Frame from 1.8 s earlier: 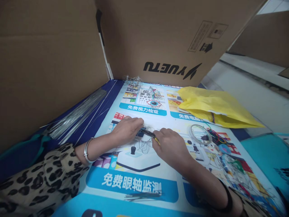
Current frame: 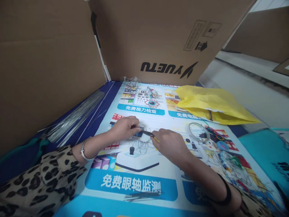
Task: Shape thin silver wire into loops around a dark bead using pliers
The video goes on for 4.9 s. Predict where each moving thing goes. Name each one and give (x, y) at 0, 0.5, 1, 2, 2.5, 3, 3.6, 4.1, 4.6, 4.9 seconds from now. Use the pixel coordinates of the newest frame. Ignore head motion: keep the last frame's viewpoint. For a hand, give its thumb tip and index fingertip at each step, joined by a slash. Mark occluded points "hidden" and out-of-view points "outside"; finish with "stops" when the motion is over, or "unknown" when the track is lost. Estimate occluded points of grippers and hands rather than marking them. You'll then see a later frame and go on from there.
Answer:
yellow-handled needle-nose pliers: (154, 136) (155, 136) (154, 136) (158, 133) (156, 132) (156, 133) (153, 130) stops
right hand: (155, 137)/(156, 138) (155, 137)/(157, 137) (154, 136)/(155, 136) (157, 135)/(158, 132) (161, 134)/(161, 135) (161, 133)/(161, 135) (161, 132)/(155, 128) (158, 133)/(151, 128) (157, 129)/(156, 130) (159, 133)/(156, 131)

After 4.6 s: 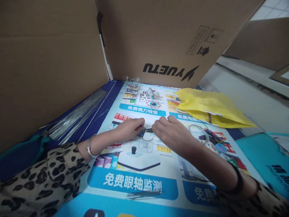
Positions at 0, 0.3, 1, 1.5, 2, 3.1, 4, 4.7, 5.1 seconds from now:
yellow-handled needle-nose pliers: (153, 131) (154, 132) (158, 134) (157, 133) (158, 133) (158, 133) (159, 136) stops
right hand: (160, 130)/(158, 131) (161, 133)/(158, 132) (160, 136)/(159, 133) (160, 135)/(160, 135) (158, 135)/(159, 133) (159, 135)/(160, 136) (160, 137)/(160, 138) stops

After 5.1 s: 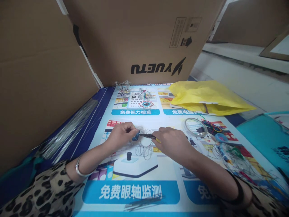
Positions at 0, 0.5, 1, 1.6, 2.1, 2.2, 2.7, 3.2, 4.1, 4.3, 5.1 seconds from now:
left hand: (138, 130)/(133, 135) (138, 131)/(135, 135) (139, 131)/(137, 135) (139, 132)/(137, 134) (140, 135)/(139, 137) (140, 135)/(139, 137) (139, 134)/(139, 136) (138, 132)/(139, 136) (140, 134)/(139, 137) stops
right hand: (154, 138)/(156, 138) (155, 139)/(157, 139) (154, 142)/(154, 140) (155, 144)/(153, 139) (154, 144)/(153, 140) (154, 144)/(153, 140) (153, 143)/(154, 140) (154, 142)/(154, 138) (152, 144)/(153, 140) stops

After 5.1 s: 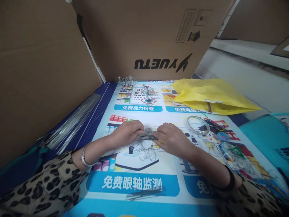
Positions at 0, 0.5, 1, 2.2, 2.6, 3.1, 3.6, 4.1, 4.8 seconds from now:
yellow-handled needle-nose pliers: (155, 138) (155, 138) (156, 138) (157, 137) (159, 132) (157, 132) (156, 130) (157, 129) (156, 133)
left hand: (142, 130)/(141, 134) (142, 131)/(141, 134) (142, 131)/(142, 135) (145, 136)/(143, 138) (142, 129)/(141, 133) (137, 127)/(142, 132) stops
right hand: (154, 140)/(153, 136) (155, 140)/(155, 137) (155, 140)/(153, 136) (155, 140)/(153, 135) (157, 135)/(154, 131) (156, 133)/(153, 129) (156, 132)/(154, 128) (156, 130)/(154, 126) (155, 134)/(152, 131)

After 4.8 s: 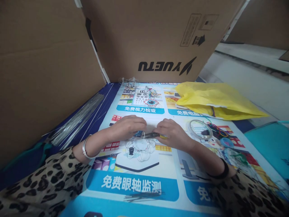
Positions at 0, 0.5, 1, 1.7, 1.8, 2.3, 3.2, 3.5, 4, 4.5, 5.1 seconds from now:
yellow-handled needle-nose pliers: (158, 135) (159, 134) (158, 136) (157, 137) (158, 136) (157, 136) (158, 135) (159, 135) (161, 134) (158, 136) (159, 142)
left hand: (138, 126)/(145, 132) (140, 129)/(143, 132) (140, 131)/(142, 133) (139, 133)/(143, 134) (139, 132)/(143, 134) (139, 132)/(144, 134) (139, 134)/(145, 137) (139, 134)/(145, 137) (138, 131)/(142, 133) (140, 132)/(140, 134) (135, 126)/(136, 127)
right hand: (156, 136)/(153, 133) (158, 135)/(155, 132) (158, 137)/(155, 134) (158, 138)/(154, 135) (158, 137)/(154, 134) (157, 137)/(154, 134) (158, 136)/(156, 136) (157, 136)/(154, 135) (159, 136)/(155, 132) (157, 137)/(154, 134) (159, 145)/(157, 142)

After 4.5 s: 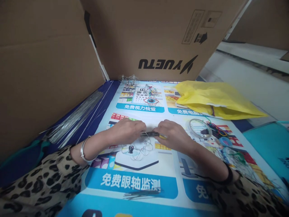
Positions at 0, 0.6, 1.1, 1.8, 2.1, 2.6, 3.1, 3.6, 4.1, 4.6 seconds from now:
yellow-handled needle-nose pliers: (158, 134) (159, 141) (163, 136) (161, 138) (158, 139) (154, 138) (165, 130) stops
looped silver wire ornament: (140, 146) (137, 145) (138, 144) (140, 149) (140, 151) (141, 150) (140, 149) (143, 151) stops
left hand: (140, 130)/(140, 132) (135, 125)/(136, 126) (137, 126)/(137, 128) (140, 128)/(138, 131) (139, 129)/(139, 131) (139, 131)/(139, 134) (138, 129)/(138, 131) (141, 129)/(141, 131) stops
right hand: (157, 135)/(154, 133) (159, 143)/(157, 141) (164, 136)/(165, 137) (160, 140)/(162, 138) (158, 140)/(161, 141) (158, 139)/(158, 141) (162, 133)/(163, 128) (148, 141)/(147, 137) (152, 139)/(151, 141) (152, 139)/(151, 142)

